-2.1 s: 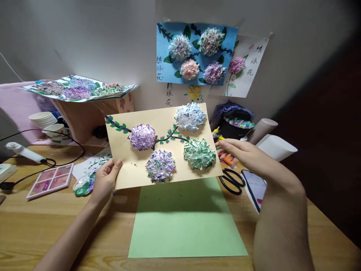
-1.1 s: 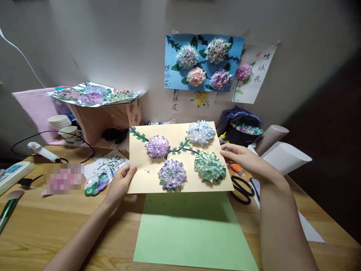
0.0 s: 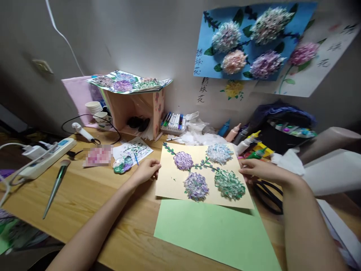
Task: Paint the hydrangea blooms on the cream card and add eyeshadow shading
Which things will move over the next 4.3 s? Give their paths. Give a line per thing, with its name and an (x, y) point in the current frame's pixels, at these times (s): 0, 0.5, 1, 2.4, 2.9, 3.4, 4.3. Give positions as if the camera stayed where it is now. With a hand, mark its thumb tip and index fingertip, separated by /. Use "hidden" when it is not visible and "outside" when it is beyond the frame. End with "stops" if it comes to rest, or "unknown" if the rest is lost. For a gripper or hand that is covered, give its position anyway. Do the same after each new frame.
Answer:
pink eyeshadow palette: (98, 156) (100, 161) (99, 159) (155, 175) (155, 168) (154, 177) (155, 178)
left hand: (162, 165)/(161, 169) (115, 149)/(109, 144) (99, 169)/(106, 151) (162, 168)/(164, 159) (159, 189)/(161, 150) (153, 207)/(160, 153) (142, 211)/(151, 150)

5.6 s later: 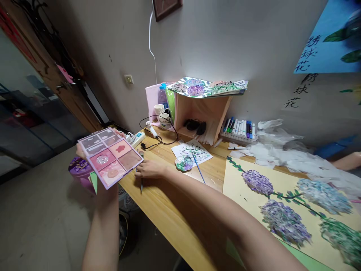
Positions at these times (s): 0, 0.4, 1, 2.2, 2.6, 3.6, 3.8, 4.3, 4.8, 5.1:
pink eyeshadow palette: hidden (161, 143) (223, 170) (222, 176) (225, 178) (221, 176) stops
green-handled makeup brush: (141, 179) (267, 134) (347, 186) (328, 180) (336, 179) (321, 167) (321, 168) (328, 165) (335, 165) (324, 168)
right hand: (140, 174)/(140, 176) (255, 140)/(252, 136) (308, 180)/(294, 175) (303, 176)/(293, 176) (311, 171)/(299, 172) (302, 161)/(297, 164) (304, 164)/(299, 164) (313, 162)/(307, 162) (312, 164)/(304, 164) (312, 165)/(303, 165)

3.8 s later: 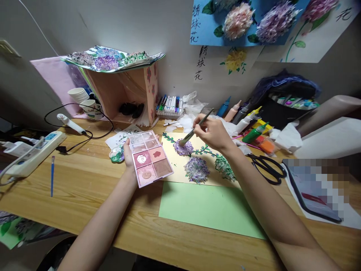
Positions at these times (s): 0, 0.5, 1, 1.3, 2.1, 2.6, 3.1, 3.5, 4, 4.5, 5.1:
green-handled makeup brush: (196, 127) (201, 123) (203, 122) (199, 127) (218, 133) (193, 148) (201, 157) (203, 163) (206, 157) (212, 154) (205, 133)
right hand: (196, 127)/(195, 128) (201, 124)/(199, 125) (200, 125)/(197, 126) (201, 126)/(197, 127) (216, 129)/(205, 132) (192, 150)/(184, 150) (193, 159)/(185, 161) (198, 165)/(189, 169) (202, 160)/(192, 164) (207, 157)/(197, 161) (203, 133)/(198, 134)

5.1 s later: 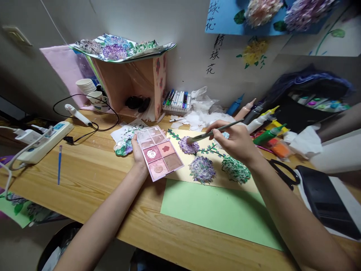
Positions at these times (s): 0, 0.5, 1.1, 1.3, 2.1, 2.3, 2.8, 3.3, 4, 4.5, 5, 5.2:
green-handled makeup brush: (215, 131) (214, 130) (205, 145) (198, 153) (217, 147) (210, 154) (209, 148) (219, 130) (218, 130) (219, 139) (211, 151) (207, 160)
right hand: (213, 131)/(207, 132) (216, 128)/(209, 130) (201, 147)/(191, 145) (197, 154)/(187, 154) (212, 144)/(202, 147) (205, 152)/(197, 157) (208, 142)/(199, 151) (215, 128)/(209, 133) (217, 130)/(211, 132) (219, 140)/(211, 141) (206, 152)/(193, 153) (202, 160)/(192, 163)

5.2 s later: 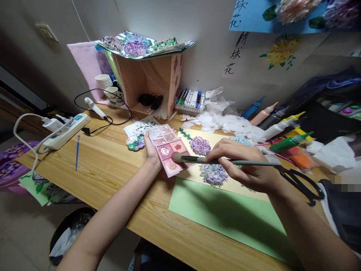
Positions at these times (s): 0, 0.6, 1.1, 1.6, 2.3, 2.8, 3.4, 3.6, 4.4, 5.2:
pink eyeshadow palette: (170, 150) (170, 149) (169, 149) (168, 148) (180, 147) (185, 146) (218, 116) (218, 114) (232, 107) (253, 108)
green-handled makeup brush: (225, 161) (237, 153) (232, 149) (231, 146) (283, 170) (335, 161) (285, 127) (283, 123) (335, 116) (319, 140)
left hand: (150, 129)/(169, 126) (151, 129)/(170, 127) (148, 128)/(165, 125) (147, 129)/(165, 127) (158, 126)/(175, 123) (165, 125)/(183, 122) (199, 93)/(217, 90) (200, 90)/(219, 87) (213, 85)/(236, 87) (248, 78)/(261, 90)
right hand: (218, 160)/(208, 163) (230, 152)/(217, 154) (229, 148)/(216, 151) (232, 138)/(217, 148) (290, 164)/(267, 166) (349, 159)/(321, 153) (291, 123)/(281, 129) (287, 118)/(278, 124) (344, 113)/(320, 116) (331, 147)/(316, 139)

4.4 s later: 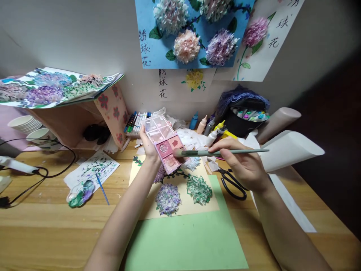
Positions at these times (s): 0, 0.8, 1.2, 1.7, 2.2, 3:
pink eyeshadow palette: (165, 141) (185, 134) (182, 134) stops
green-handled makeup brush: (219, 152) (225, 161) (227, 164) (222, 158) (220, 155) (218, 170)
left hand: (143, 125)/(163, 123) (173, 111)/(187, 117) (173, 109)/(184, 115) (170, 111)/(182, 117) (170, 111)/(183, 117) (173, 110)/(183, 118)
right hand: (222, 150)/(212, 152) (232, 165)/(223, 162) (232, 169)/(223, 164) (229, 161)/(218, 156) (229, 160)/(218, 153) (224, 178)/(215, 171)

